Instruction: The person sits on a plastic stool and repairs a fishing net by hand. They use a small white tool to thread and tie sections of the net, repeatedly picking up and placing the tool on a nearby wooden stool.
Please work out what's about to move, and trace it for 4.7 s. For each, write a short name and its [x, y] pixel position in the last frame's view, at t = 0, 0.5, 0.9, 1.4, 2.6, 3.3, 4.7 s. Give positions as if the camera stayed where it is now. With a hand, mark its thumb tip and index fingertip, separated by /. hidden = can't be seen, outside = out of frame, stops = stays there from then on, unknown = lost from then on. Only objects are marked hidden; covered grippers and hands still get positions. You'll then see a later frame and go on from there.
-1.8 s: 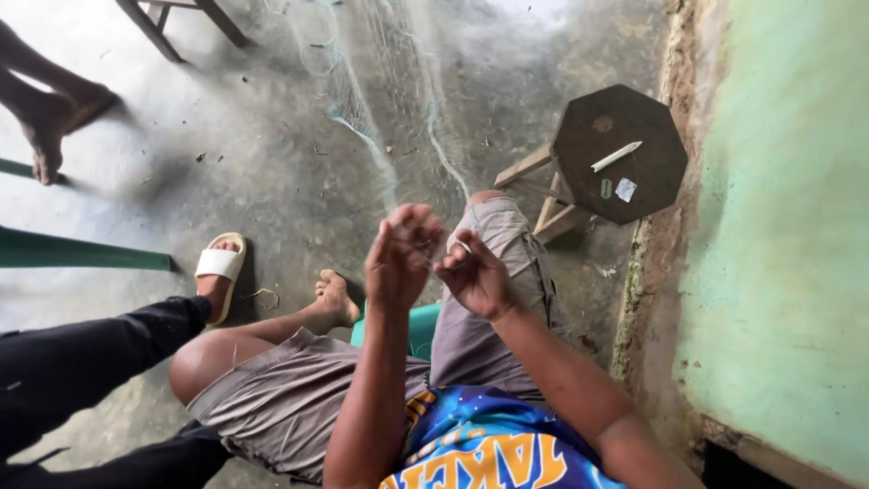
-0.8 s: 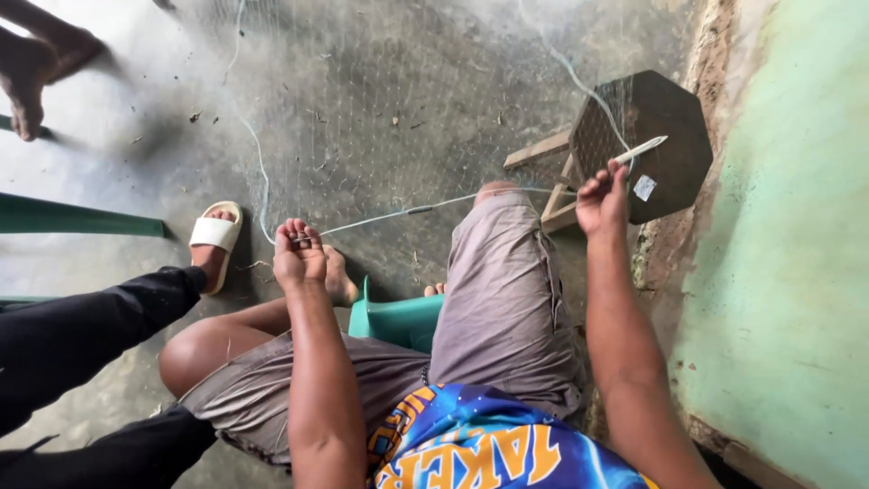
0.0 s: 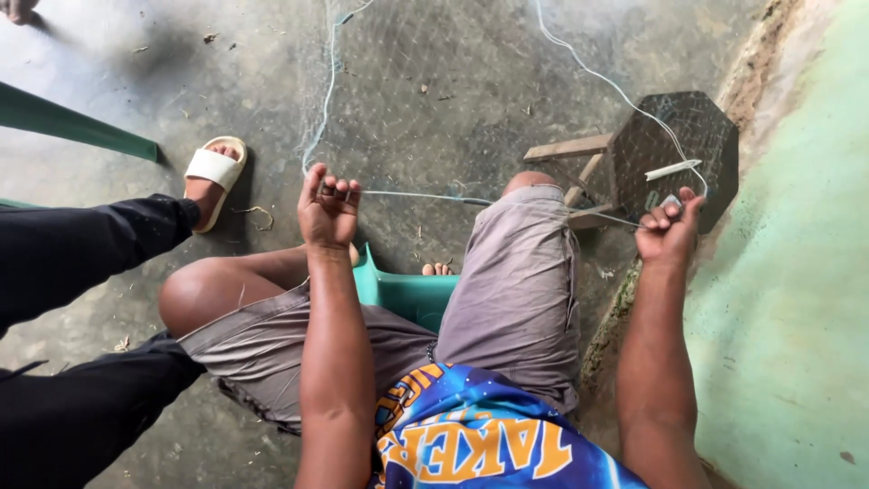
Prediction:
fishing net with light blue edge rope: [468, 109] [497, 130] [471, 119] [455, 104] [421, 69] [413, 72] [354, 52]
small razor blade: [648, 199] [648, 199] [648, 199] [648, 199] [648, 199] [648, 199] [624, 201]
left hand: [311, 172]/[320, 168] [396, 208]/[394, 200] [364, 185]/[367, 189] [331, 158]/[337, 167] [347, 161]/[325, 166] [325, 166]/[309, 172] [333, 166]/[320, 167]
right hand: [707, 196]/[686, 190] [731, 195]/[692, 192] [684, 191]/[684, 204] [653, 188]/[650, 183] [633, 157]/[628, 161] [624, 145]/[618, 149] [614, 207]/[623, 202]

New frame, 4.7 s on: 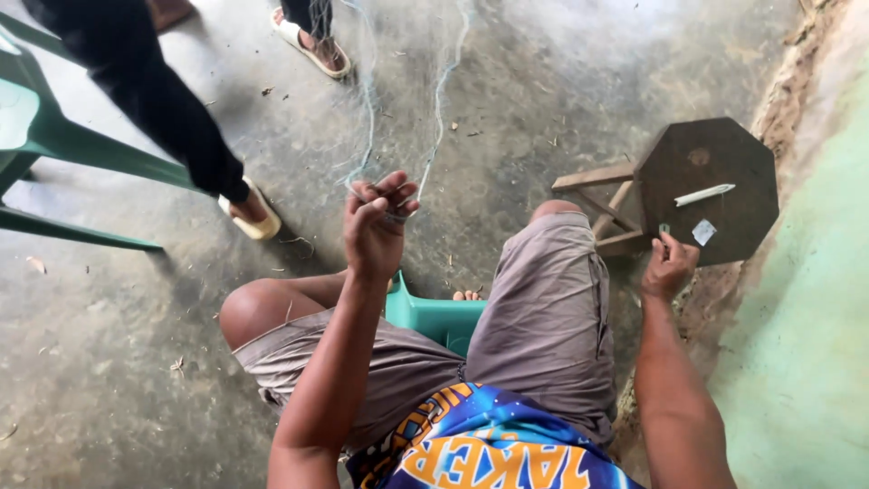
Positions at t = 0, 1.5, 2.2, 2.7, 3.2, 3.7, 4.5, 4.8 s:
fishing net with light blue edge rope: [405, 102] [415, 119] [401, 110] [384, 102] [354, 108] [348, 110] [347, 118] [344, 123]
small razor blade: [664, 230] [505, 234] [493, 236] [473, 210] [452, 183] [365, 182] [350, 183] [357, 184]
left hand: [384, 201]/[373, 202] [422, 209]/[427, 197] [371, 182]/[373, 186] [361, 192]/[366, 195] [352, 188]/[359, 192] [341, 189]/[348, 190] [345, 184]/[351, 188] [347, 183]/[354, 186]
right hand: [654, 235]/[663, 230] [524, 228]/[520, 222] [509, 233]/[504, 227] [490, 212]/[485, 206] [473, 183]/[475, 172] [390, 179]/[395, 171] [384, 177]/[388, 174] [388, 178]/[390, 177]

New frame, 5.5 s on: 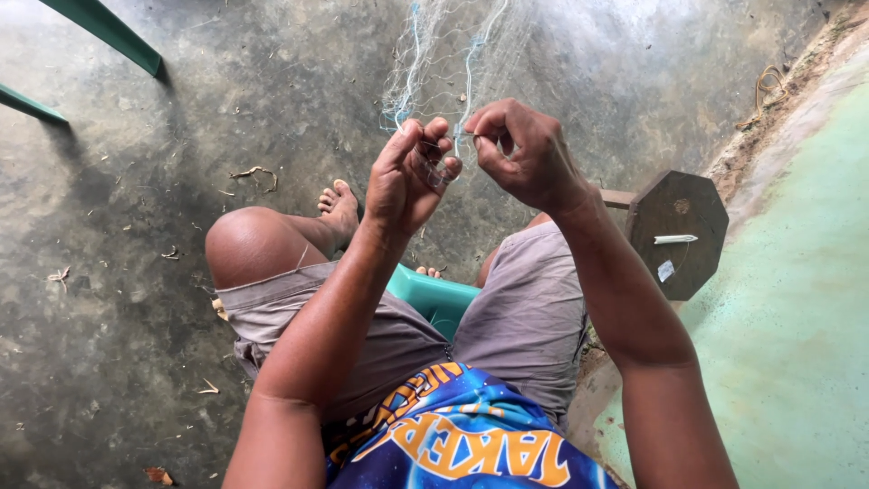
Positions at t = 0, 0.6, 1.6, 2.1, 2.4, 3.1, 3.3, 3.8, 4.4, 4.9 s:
fishing net with light blue edge rope: [448, 65] [440, 68] [450, 83] [484, 99] [507, 104] [503, 101] [493, 101] [462, 80] [462, 83] [463, 93]
small razor blade: [470, 133] [471, 134] hidden hidden hidden hidden hidden [518, 168] [492, 156] [491, 156]
left hand: [412, 124]/[420, 130] [413, 125]/[421, 131] [423, 136]/[433, 144] [445, 142]/[442, 144] [459, 148]/[455, 148] [483, 164]/[467, 141] [481, 176]/[463, 150] [474, 169]/[456, 143] stops
right hand: [477, 135]/[481, 135] [477, 133]/[480, 134] [506, 194]/[503, 192] [578, 227]/[571, 223] [585, 228]/[580, 225] [570, 222]/[563, 218] [562, 213]/[556, 211] [521, 179]/[528, 170] [495, 160]/[496, 154] [493, 161]/[496, 154]

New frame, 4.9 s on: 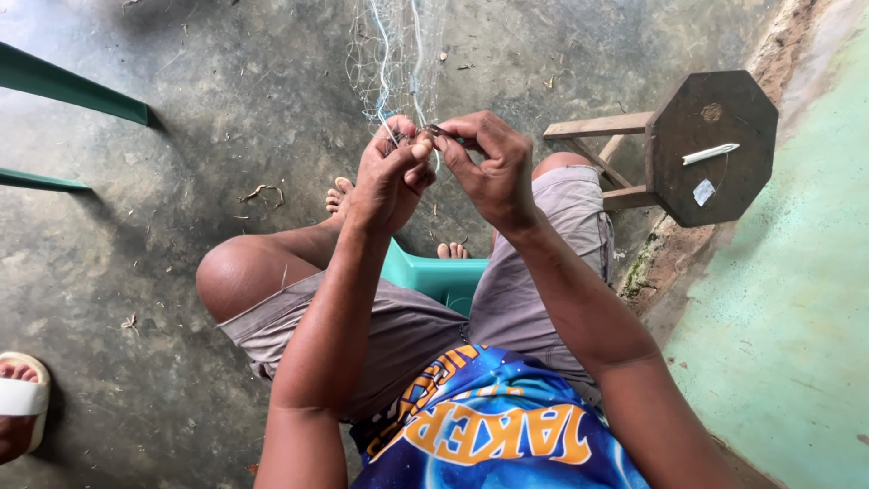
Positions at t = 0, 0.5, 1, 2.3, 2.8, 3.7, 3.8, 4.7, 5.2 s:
fishing net with light blue edge rope: [398, 68] [402, 70] [405, 68] [404, 61] [437, 57] [434, 49] [429, 54] [399, 47] [406, 47]
small razor blade: [439, 132] [434, 134] [433, 136] [473, 159] hidden hidden hidden [448, 124] [451, 124]
left hand: [426, 147]/[410, 126] [427, 149]/[412, 127] [429, 151]/[412, 129] [419, 147]/[405, 131] [401, 132]/[395, 134] [423, 140]/[402, 135] [425, 142]/[404, 135] [438, 144]/[414, 140] [442, 145]/[417, 139]
right hand: [442, 137]/[443, 128] [440, 134]/[439, 129] [438, 136]/[436, 131] [473, 160]/[474, 154] [559, 151]/[554, 147] [545, 160]/[541, 152] [535, 153]/[532, 146] [446, 134]/[450, 123] [447, 135]/[449, 125]

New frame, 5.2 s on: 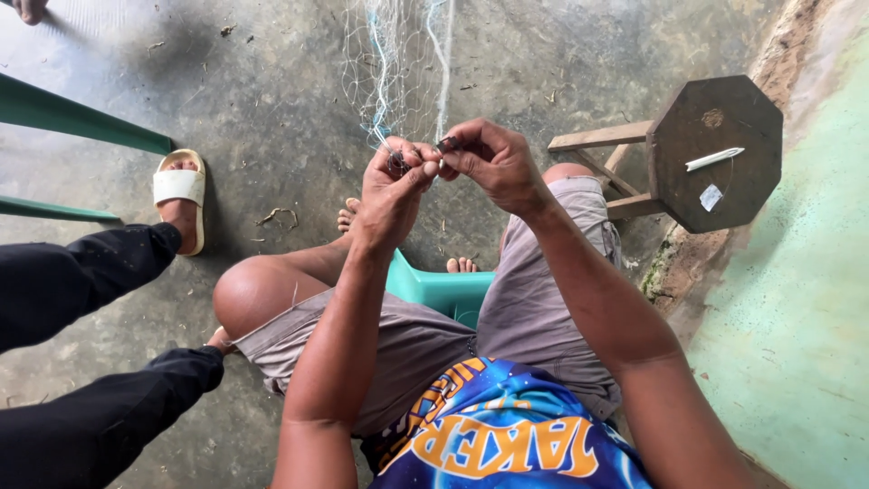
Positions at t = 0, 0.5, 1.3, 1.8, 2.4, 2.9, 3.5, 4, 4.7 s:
fishing net with light blue edge rope: [401, 75] [401, 86] [397, 96] [397, 95] [400, 96] [400, 93] [405, 54] [428, 14] outside
small razor blade: [447, 144] [444, 147] [443, 147] [441, 148] [442, 154] [446, 170] [603, 174] [693, 177] [664, 159]
left hand: [438, 163]/[415, 159] [439, 164]/[414, 161] [437, 166]/[414, 162] [439, 166]/[414, 162] [440, 166]/[416, 162] [434, 161]/[410, 160] [376, 161]/[362, 169] [376, 153]/[364, 155] [392, 149]/[382, 150]
right hand: [444, 154]/[445, 144] [443, 151]/[443, 147] [447, 148]/[443, 153] [448, 146]/[445, 156] [448, 151]/[447, 165] [450, 169]/[454, 184] [633, 186]/[637, 181] [703, 182]/[702, 182] [727, 156]/[729, 166]

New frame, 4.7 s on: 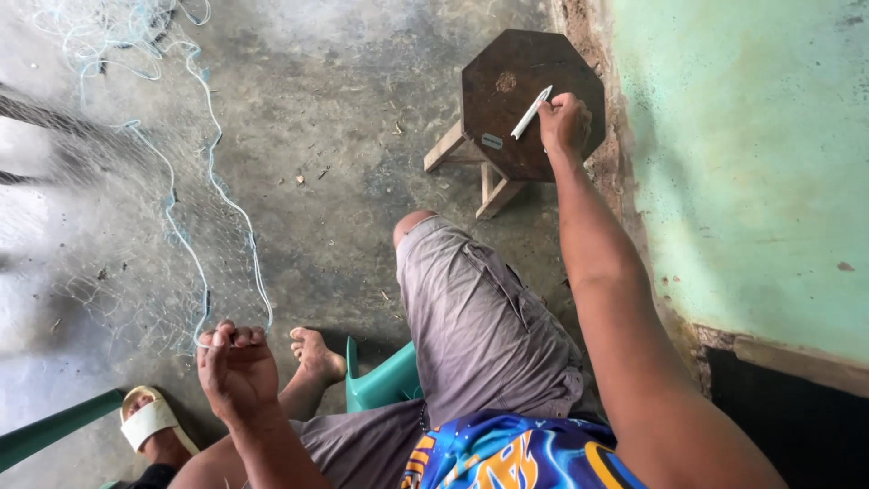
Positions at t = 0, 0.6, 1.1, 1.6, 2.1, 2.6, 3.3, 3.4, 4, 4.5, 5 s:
fishing net with light blue edge rope: [170, 190] [228, 197] [242, 240] [270, 226] [242, 226] [197, 269] [178, 299] [193, 290] [209, 285] stops
white netting needle: [531, 113] [651, 65] [384, 274] [447, 234] [421, 251] [396, 261] [312, 342] [308, 346] [305, 328] [293, 326] [238, 303]
left hand: [224, 336]/[214, 346] [276, 372]/[267, 376] [325, 355]/[322, 343] [312, 316]/[300, 318] [274, 333]/[273, 336] [279, 349]/[283, 350] [255, 350]/[253, 345] [258, 347]/[257, 342] [274, 337]/[274, 331] stops
right hand: [541, 100]/[551, 105] [652, 73]/[652, 66] [386, 273]/[379, 281] [454, 233]/[444, 234] [430, 251]/[418, 254] [402, 263]/[396, 259] [332, 349]/[326, 340] [326, 358]/[320, 348] [327, 332]/[323, 328] [300, 328]/[301, 326] [238, 318]/[240, 318]

